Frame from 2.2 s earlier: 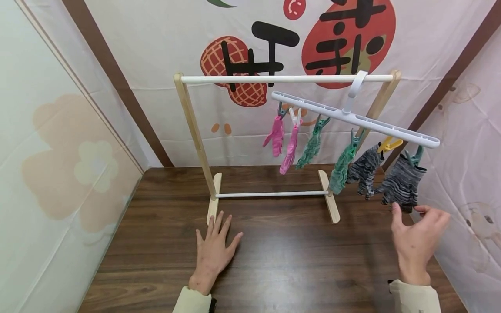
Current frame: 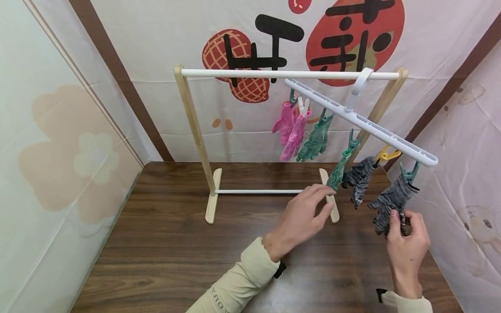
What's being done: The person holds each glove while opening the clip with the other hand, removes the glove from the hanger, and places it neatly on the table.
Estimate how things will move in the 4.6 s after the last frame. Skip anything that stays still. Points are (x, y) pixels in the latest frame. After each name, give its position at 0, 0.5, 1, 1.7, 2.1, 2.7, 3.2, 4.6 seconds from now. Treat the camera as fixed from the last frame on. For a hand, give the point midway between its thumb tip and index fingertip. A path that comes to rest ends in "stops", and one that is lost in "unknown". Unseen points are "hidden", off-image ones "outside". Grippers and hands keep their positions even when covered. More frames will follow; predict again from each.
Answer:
gray striped knit glove: (394, 202) (388, 206) (385, 208) (381, 220) (382, 220) (379, 230) (384, 231) (383, 248)
left hand: (325, 197) (352, 185) (372, 177) (388, 180) (388, 178) (390, 176) (388, 177) (386, 178)
right hand: (387, 212) (380, 214) (376, 216) (369, 220) (369, 220) (374, 228) (383, 233) (391, 242)

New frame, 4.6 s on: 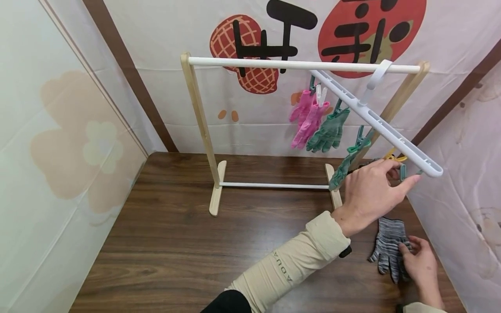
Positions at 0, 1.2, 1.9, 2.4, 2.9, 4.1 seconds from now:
gray striped knit glove: (390, 246) (389, 235) (382, 245) stops
left hand: (399, 175) (374, 174) (323, 178) (305, 180) (290, 182) (277, 186)
right hand: (398, 240) (378, 241) (373, 211) (377, 196) (375, 188) (375, 174)

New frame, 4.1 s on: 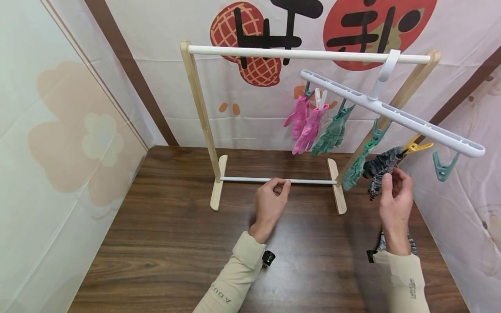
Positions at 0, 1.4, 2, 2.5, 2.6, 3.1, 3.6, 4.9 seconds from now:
gray striped knit glove: (382, 168) (383, 184) (387, 186) (390, 190) (392, 193) (388, 208) (386, 212) (378, 203)
left hand: (279, 182) (256, 167) (322, 162) (382, 161) (388, 160) (399, 160) (405, 166) (378, 155)
right hand: (380, 171) (379, 180) (370, 183) (370, 189) (369, 190) (366, 196) (364, 197) (369, 210)

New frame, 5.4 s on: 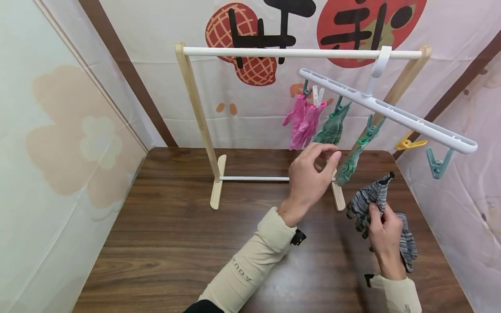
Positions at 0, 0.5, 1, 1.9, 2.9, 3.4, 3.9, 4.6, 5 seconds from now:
gray striped knit glove: (368, 201) (367, 204) (357, 218) (352, 225) (348, 231) (346, 233) (345, 234) (353, 233) (358, 231)
left hand: (328, 152) (291, 156) (262, 160) (218, 162) (196, 162) (191, 160) (194, 157) (205, 158) (205, 158)
right hand: (362, 207) (361, 207) (353, 211) (356, 213) (347, 216) (346, 216) (345, 218) (354, 219) (360, 217)

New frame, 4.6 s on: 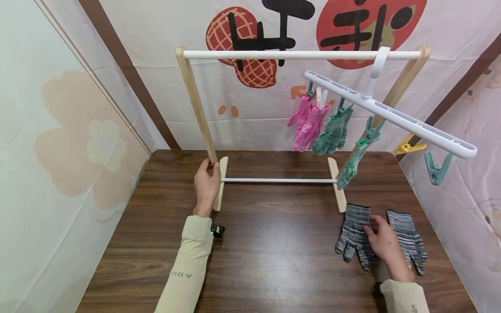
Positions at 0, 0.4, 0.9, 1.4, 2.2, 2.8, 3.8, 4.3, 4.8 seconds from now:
left hand: (206, 160) (206, 160) (208, 162) (208, 162) (208, 162) (208, 163) (204, 163) (235, 149) (283, 144)
right hand: (357, 221) (363, 219) (364, 220) (362, 208) (345, 182) (343, 158) (345, 167) stops

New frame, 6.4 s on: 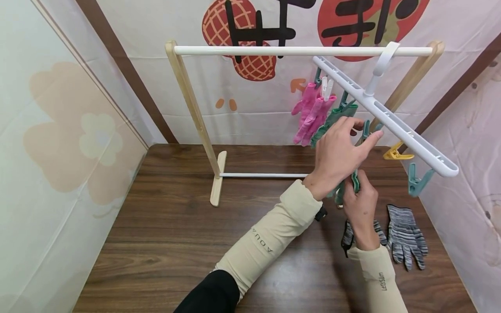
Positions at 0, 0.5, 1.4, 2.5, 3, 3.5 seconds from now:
green knit glove: (344, 185) (343, 187) (336, 192) (328, 203) (325, 211) (326, 216)
left hand: (362, 130) (362, 129) (359, 129) (275, 147) (251, 154) (218, 150)
right hand: (338, 174) (337, 174) (328, 184) (323, 195) (321, 199) (321, 201)

